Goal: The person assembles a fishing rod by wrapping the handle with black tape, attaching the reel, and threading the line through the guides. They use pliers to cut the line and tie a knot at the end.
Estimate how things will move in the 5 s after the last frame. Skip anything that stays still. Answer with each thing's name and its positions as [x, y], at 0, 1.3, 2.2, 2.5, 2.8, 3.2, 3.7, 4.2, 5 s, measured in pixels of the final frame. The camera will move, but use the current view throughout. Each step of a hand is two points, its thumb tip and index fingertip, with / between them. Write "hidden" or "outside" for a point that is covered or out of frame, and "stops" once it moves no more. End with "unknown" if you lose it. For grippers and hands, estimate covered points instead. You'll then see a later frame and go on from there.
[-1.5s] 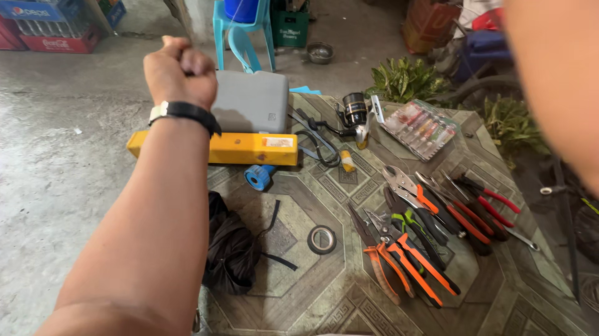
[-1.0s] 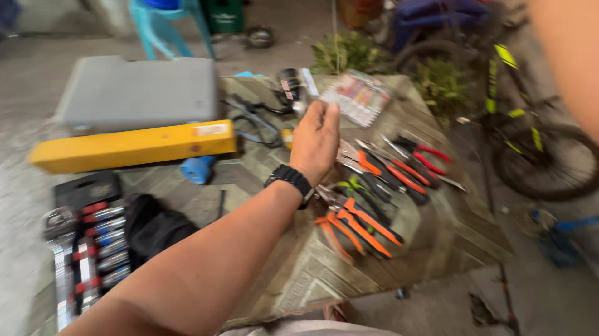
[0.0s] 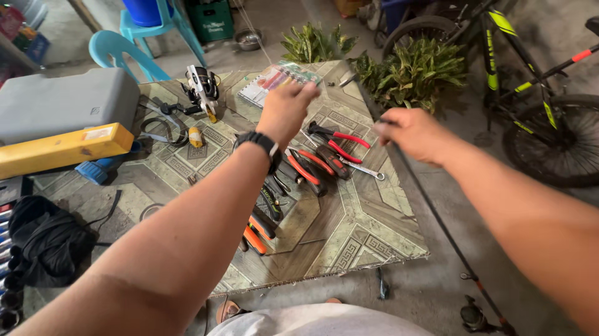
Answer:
black fishing rod with reel: [386, 133] [372, 149] [368, 152] [358, 133] [346, 123] [364, 113] [364, 124] [334, 84] [334, 84]
thin clear fishing line: [262, 49] hidden hidden hidden hidden hidden hidden [239, 137] hidden
left hand: [312, 87]/[317, 97] [393, 148]/[389, 156] [402, 138]/[406, 158] [379, 117]/[383, 134] [373, 109]/[375, 125] [365, 98]/[367, 105] [349, 92]/[344, 108] [293, 185]/[298, 177] [100, 152]/[136, 165]
right hand: [377, 130]/[378, 135] [401, 143]/[401, 132] [483, 233]/[478, 228] [468, 187]/[464, 189] [441, 173]/[437, 177] [433, 183]/[426, 185] [463, 238]/[455, 235] [324, 180]/[315, 161] [165, 217]/[170, 195]

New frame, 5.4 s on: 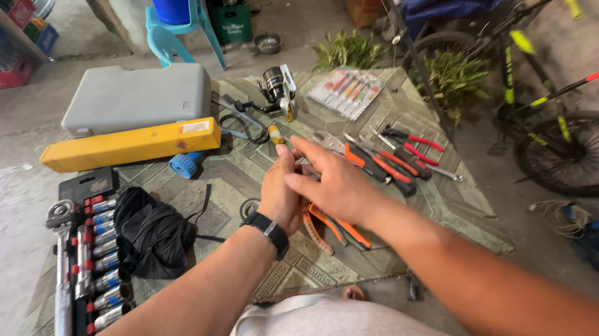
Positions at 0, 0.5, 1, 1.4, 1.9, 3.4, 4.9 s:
thin clear fishing line: hidden [291, 62] [323, 40] [318, 159] [327, 144] [338, 126] [304, 99]
left hand: [282, 147]/[310, 153] [261, 124]/[283, 127] [314, 177]/[312, 178] [314, 158]/[309, 157] [294, 138]/[290, 139] [303, 231]/[304, 231] [241, 96]/[248, 96]
right hand: [288, 178]/[291, 138] [307, 178]/[304, 173] [325, 161]/[329, 163] [329, 168]/[325, 170] [361, 147]/[360, 155] [349, 113]/[344, 106] [357, 108]/[352, 104]

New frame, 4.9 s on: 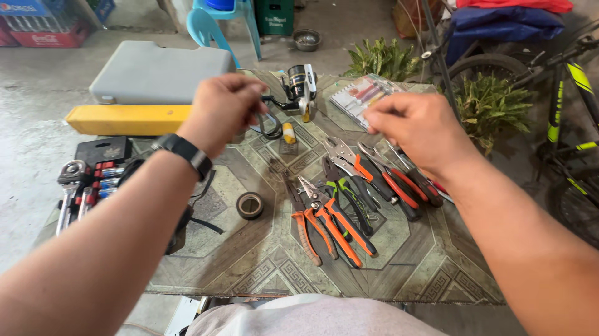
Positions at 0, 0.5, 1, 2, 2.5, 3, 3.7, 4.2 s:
thin clear fishing line: [318, 101] [303, 97] [316, 67] [325, 67] [297, 43] [264, 62] [269, 102] [260, 134]
left hand: [257, 88]/[265, 90] [297, 113]/[303, 121] [305, 124]/[291, 104] [271, 168]/[278, 168] [301, 56]/[296, 59] [246, 60]/[256, 68] [234, 99]/[240, 108] [242, 118]/[246, 129]
right hand: [369, 119]/[365, 113] [311, 72]/[308, 73] [330, 40]/[331, 42] [345, 25]/[344, 33] [306, 44]/[306, 49] [354, 37]/outside [309, 112]/[305, 94] [326, 153]/[326, 149]

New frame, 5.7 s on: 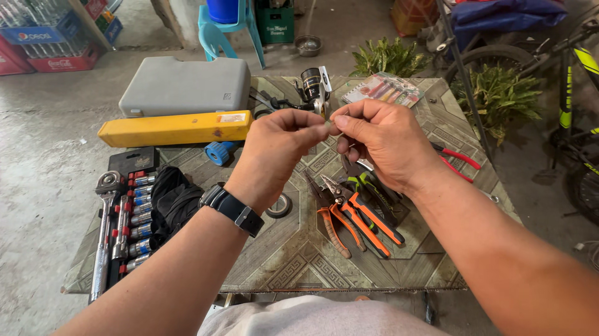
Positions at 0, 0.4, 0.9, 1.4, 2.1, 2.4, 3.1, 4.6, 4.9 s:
orange and black handled snips: [348, 207] [348, 207] [348, 207] [348, 207] [348, 207] [348, 207] [424, 152] [352, 123] [374, 131]
thin clear fishing line: [330, 122] [336, 123] [331, 120] [333, 139] [317, 164] [305, 161] [306, 177] hidden [311, 116]
left hand: [325, 130]/[322, 126] [330, 125]/[329, 129] [325, 115]/[328, 124] [327, 134]/[329, 144] [316, 160]/[319, 162] [300, 161]/[301, 166] [293, 161]/[296, 160] [314, 158]/[320, 158] [306, 123]/[308, 131]
right hand: [343, 118]/[334, 119] [353, 119]/[344, 120] [344, 115]/[337, 123] [339, 143]/[335, 140] [391, 201]/[393, 196] [374, 224]/[379, 202] [414, 173]/[416, 175] [354, 169]/[321, 145] [383, 182]/[346, 147]

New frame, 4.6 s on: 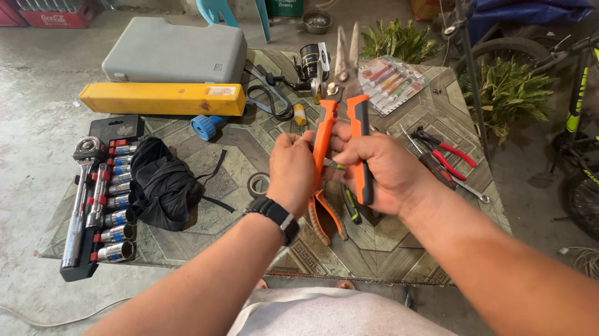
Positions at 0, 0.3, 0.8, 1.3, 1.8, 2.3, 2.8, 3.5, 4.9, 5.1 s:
orange and black handled snips: [343, 105] [366, 114] [324, 138] [331, 145] [339, 148] [340, 152] [347, 159] [371, 155] stops
thin clear fishing line: hidden [302, 93] [305, 100] [307, 107] [309, 112] [309, 114] [309, 109] [317, 91] [329, 95] [330, 96]
left hand: [303, 140]/[310, 140] [296, 101]/[298, 109] [309, 111]/[326, 115] [307, 118]/[314, 114] [305, 116]/[307, 119] [304, 113]/[305, 116] [306, 110]/[306, 116] [306, 98]/[308, 102] [327, 105]/[323, 112] [327, 105]/[323, 112]
right hand: [340, 154]/[310, 126] [369, 169]/[336, 130] [352, 158]/[331, 164] [335, 184]/[325, 180] [340, 189]/[330, 182] [342, 193]/[331, 184] [351, 209]/[339, 185] [377, 205]/[390, 144] [375, 202]/[390, 146] [377, 200]/[392, 145]

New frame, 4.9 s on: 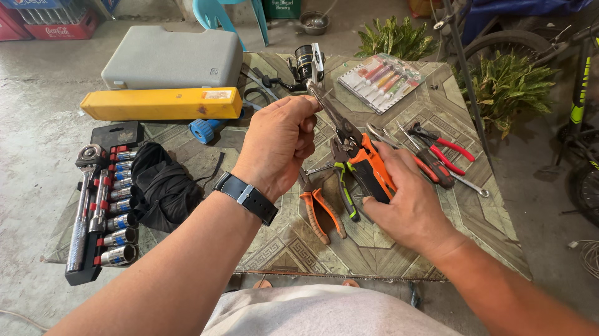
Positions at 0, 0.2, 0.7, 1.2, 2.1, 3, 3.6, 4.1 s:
orange and black handled snips: [360, 151] [362, 151] [351, 167] [342, 169] [343, 165] [368, 134] [369, 136] [371, 142]
thin clear fishing line: [314, 95] [315, 96] [318, 106] [302, 114] [302, 91] [308, 93] [308, 100] [318, 105]
left hand: [313, 105]/[310, 112] [313, 105]/[310, 112] [315, 113]/[311, 120] [301, 120]/[302, 127] [297, 94]/[301, 100] [308, 98]/[315, 102] [308, 107]/[317, 106] [314, 108]/[319, 107]
right hand: [368, 199]/[381, 143] [369, 197]/[382, 142] [365, 215]/[353, 191] [363, 206]/[354, 202] [365, 210]/[335, 185] [383, 179]/[384, 116] [385, 179]/[381, 119] [388, 183]/[386, 133]

